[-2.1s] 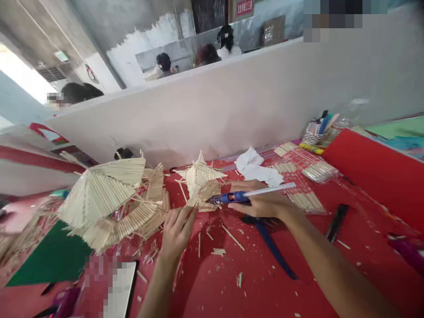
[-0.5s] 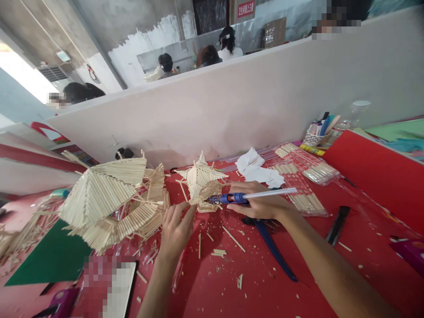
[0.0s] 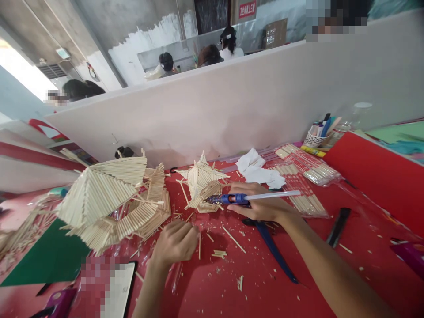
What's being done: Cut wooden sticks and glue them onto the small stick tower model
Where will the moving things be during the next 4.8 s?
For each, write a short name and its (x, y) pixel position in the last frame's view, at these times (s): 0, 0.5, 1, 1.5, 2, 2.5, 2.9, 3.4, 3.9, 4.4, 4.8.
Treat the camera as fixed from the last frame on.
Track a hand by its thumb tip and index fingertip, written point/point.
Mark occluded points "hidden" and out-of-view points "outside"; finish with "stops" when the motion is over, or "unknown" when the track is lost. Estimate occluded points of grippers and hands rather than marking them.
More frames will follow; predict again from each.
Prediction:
blue hot glue gun: (233, 200) (232, 204) (231, 211) stops
left hand: (194, 230)/(195, 238) (209, 241)/(210, 243) stops

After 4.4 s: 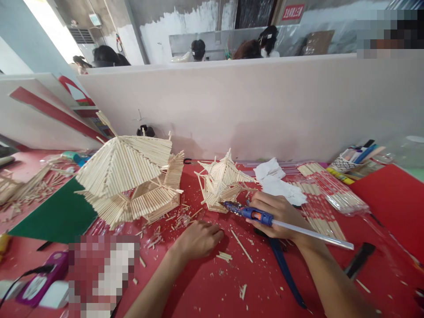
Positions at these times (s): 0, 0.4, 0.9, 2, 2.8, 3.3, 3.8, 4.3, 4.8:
short wooden stick: (225, 255) (225, 255) (225, 255) (225, 255) (225, 252) (210, 212) (221, 208) stops

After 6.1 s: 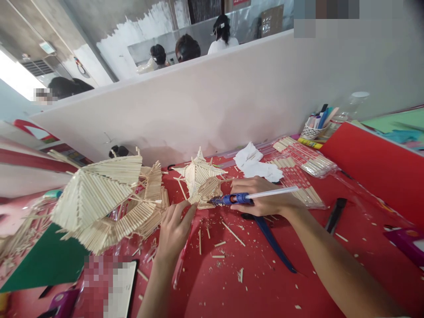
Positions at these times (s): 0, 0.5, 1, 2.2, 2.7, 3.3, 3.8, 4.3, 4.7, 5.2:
blue hot glue gun: (236, 199) (236, 198) (234, 195) (231, 210) (231, 213) (218, 217) (244, 227) (245, 216) (238, 202) (237, 191)
left hand: (189, 213)/(196, 205) (190, 213)/(197, 206) (186, 221)/(188, 223) (190, 223)/(188, 230) (186, 223)/(190, 221) (186, 222)/(186, 226) (184, 221)/(182, 226) (188, 224)/(190, 226) (189, 224)/(192, 221) (191, 212)/(194, 205)
right hand: (231, 206)/(234, 203) (231, 205)/(234, 202) (230, 202)/(234, 201) (228, 217)/(232, 213) (229, 220)/(232, 225) (216, 224)/(216, 220) (238, 236)/(237, 233) (242, 227)/(248, 224) (234, 215)/(240, 210) (233, 201)/(234, 197)

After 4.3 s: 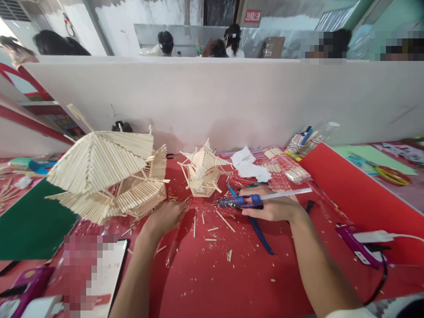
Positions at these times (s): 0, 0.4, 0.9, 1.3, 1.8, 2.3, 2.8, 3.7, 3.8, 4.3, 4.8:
blue hot glue gun: (244, 202) (240, 189) (240, 180) (241, 177) (241, 176) (249, 172) (245, 174) (242, 177) stops
left hand: (185, 208)/(185, 211) (185, 209)/(187, 208) (189, 198)/(190, 193) (193, 194)/(193, 193) (195, 193)/(195, 190) (195, 204)/(194, 208) (198, 221)/(200, 216) (204, 219)/(206, 218) (203, 218)/(206, 218) (202, 221)/(196, 219) (199, 220)/(194, 220)
right hand: (241, 210)/(245, 209) (237, 199)/(241, 197) (237, 187)/(236, 185) (239, 185)/(241, 185) (240, 184)/(241, 185) (246, 181)/(251, 185) (242, 182)/(244, 184) (239, 184)/(244, 187) stops

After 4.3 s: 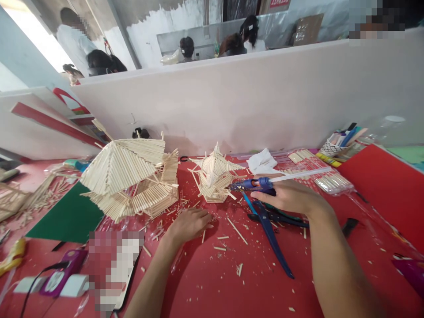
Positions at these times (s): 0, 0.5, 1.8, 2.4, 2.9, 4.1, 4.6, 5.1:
blue hot glue gun: (256, 185) (256, 185) (260, 186) (265, 183) (265, 184) (256, 186) (254, 187) (260, 184)
left hand: (212, 226)/(206, 223) (209, 225)/(204, 225) (201, 223)/(204, 218) (201, 216)/(211, 208) unknown
right hand: (252, 192)/(256, 195) (251, 193)/(255, 195) (255, 190)/(256, 193) (260, 186)/(259, 189) (260, 189)/(266, 193) (252, 192)/(255, 193) (250, 192)/(255, 194) (256, 190)/(258, 191)

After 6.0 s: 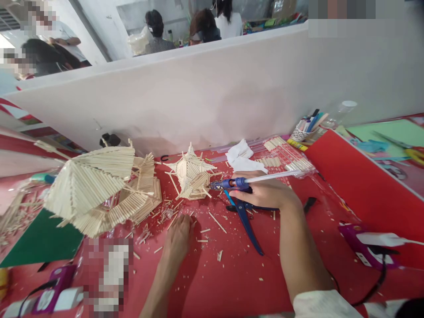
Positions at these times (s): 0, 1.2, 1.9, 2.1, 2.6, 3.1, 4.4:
blue hot glue gun: (234, 184) (227, 184) (232, 182) (227, 183) (219, 195) (217, 199) (221, 197)
short wooden stick: hidden (190, 215) (190, 216) (185, 216) (184, 199) (188, 206) (188, 207)
left hand: (191, 223)/(193, 227) (194, 229)/(198, 229) (193, 229)/(196, 230) (185, 220)/(189, 218) (181, 208)/(186, 204) (181, 215)/(187, 210) (183, 217)/(187, 211)
right hand: (230, 192)/(233, 191) (226, 192)/(226, 189) (229, 190)/(233, 190) (225, 191)/(227, 189) (214, 199)/(218, 196) (218, 197)/(222, 200) (215, 200)/(222, 200)

